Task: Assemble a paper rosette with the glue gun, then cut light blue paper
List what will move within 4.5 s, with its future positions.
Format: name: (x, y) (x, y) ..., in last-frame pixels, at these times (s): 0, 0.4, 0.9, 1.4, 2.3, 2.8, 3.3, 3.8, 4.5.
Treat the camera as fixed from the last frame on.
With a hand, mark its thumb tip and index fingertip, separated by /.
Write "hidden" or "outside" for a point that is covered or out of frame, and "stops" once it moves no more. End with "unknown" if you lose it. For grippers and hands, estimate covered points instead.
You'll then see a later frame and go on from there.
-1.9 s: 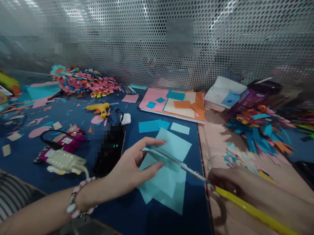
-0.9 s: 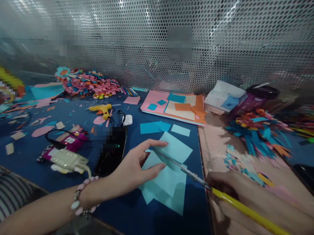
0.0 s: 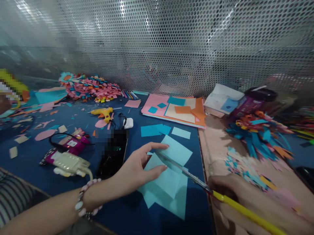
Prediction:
red and yellow scissors: (210, 191) (210, 191) (210, 190) (212, 183) (213, 168) stops
small light blue paper pieces: (169, 165) (170, 165) (169, 165) (167, 156) (166, 159) (166, 154) (149, 137) (133, 144) (136, 145)
light blue paper rectangles: (149, 195) (149, 195) (149, 195) (149, 195) (149, 195) (149, 195) (149, 195) (154, 191) (172, 193)
left hand: (167, 167)/(166, 149) (166, 167)/(166, 149) (167, 167)/(166, 148) (164, 158)/(162, 139) (158, 157)/(168, 151) (161, 150)/(161, 144) (142, 133)/(145, 128) (129, 135)/(130, 138) (167, 189)/(167, 157)
right hand: (208, 188)/(203, 181) (207, 186)/(202, 179) (207, 185)/(202, 177) (210, 183)/(218, 189) (167, 163)/(167, 157) (167, 157)/(177, 154) (147, 131)/(154, 136) (143, 173)/(142, 156) (166, 208)/(165, 161)

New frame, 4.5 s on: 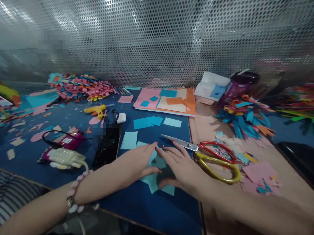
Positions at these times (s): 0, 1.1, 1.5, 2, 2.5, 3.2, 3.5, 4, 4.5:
light blue paper rectangles: (158, 171) (164, 166) (151, 138) (148, 140) (144, 140) (154, 165) (153, 170) (151, 163) (153, 158)
large light blue paper sheet: (158, 168) (158, 168) (158, 168) (158, 168) (155, 164) (161, 176) stops
left hand: (158, 172)/(158, 145) (157, 179)/(161, 140) (152, 139)/(153, 131) (150, 137)/(156, 138) (146, 135)/(152, 135) (161, 166)/(164, 151) (161, 166)/(164, 154) (162, 171)/(166, 149) (161, 162)/(163, 149)
right hand: (158, 188)/(155, 148) (181, 164)/(171, 155) (179, 158)/(173, 148) (167, 148)/(160, 137) (170, 148)/(172, 123) (166, 161)/(161, 142) (166, 157)/(162, 147) (166, 158)/(162, 150) (172, 161)/(167, 143)

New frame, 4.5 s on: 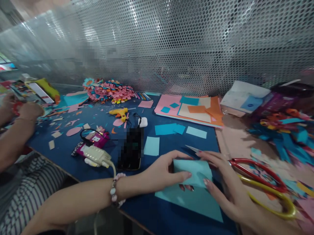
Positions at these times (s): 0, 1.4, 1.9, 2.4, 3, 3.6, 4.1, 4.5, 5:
light blue paper rectangles: (193, 173) (188, 166) (189, 166) (188, 166) stops
left hand: (195, 177)/(193, 162) (186, 165)/(188, 159) (184, 161)/(186, 157) (183, 161)/(186, 158) (182, 158)/(186, 156) (182, 161)/(186, 158) stops
right hand: (204, 178)/(199, 156) (199, 164)/(196, 154) (198, 162)/(195, 157) (198, 162)/(195, 159) stops

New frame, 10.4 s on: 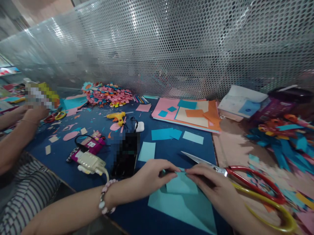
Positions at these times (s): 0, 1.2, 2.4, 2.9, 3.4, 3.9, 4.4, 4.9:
light blue paper rectangles: (182, 183) (176, 198) (181, 183) (181, 186) (182, 188) (184, 188) (183, 176) (180, 185)
left hand: (176, 175)/(181, 173) (181, 193)/(187, 178) (177, 176)/(183, 171) (176, 178)/(182, 167) (176, 179)/(180, 180) (176, 180)/(179, 179) (176, 170)/(176, 170) (178, 173)/(176, 174)
right hand: (190, 173)/(185, 174) (189, 189)/(184, 191) (189, 175)/(185, 171) (190, 179)/(184, 176) (191, 180)/(185, 180) (195, 176)/(188, 174) (187, 176)/(184, 164) (182, 175)/(190, 189)

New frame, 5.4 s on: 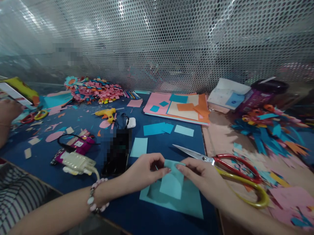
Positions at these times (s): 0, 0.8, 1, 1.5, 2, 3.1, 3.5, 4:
light blue paper rectangles: (173, 181) (174, 185) (174, 187) (175, 204) stops
left hand: (171, 171)/(164, 172) (173, 177)/(169, 174) (173, 178)/(174, 165) (175, 200)/(177, 146) (174, 196)/(179, 152) (163, 177)/(167, 134) (162, 181)/(170, 137) (163, 181)/(167, 136)
right hand: (176, 165)/(176, 174) (180, 168)/(178, 178) (186, 163)/(194, 171) (184, 161)/(197, 170) (183, 165)/(196, 174) (190, 163)/(205, 170) (195, 161)/(194, 155) (189, 161)/(194, 136)

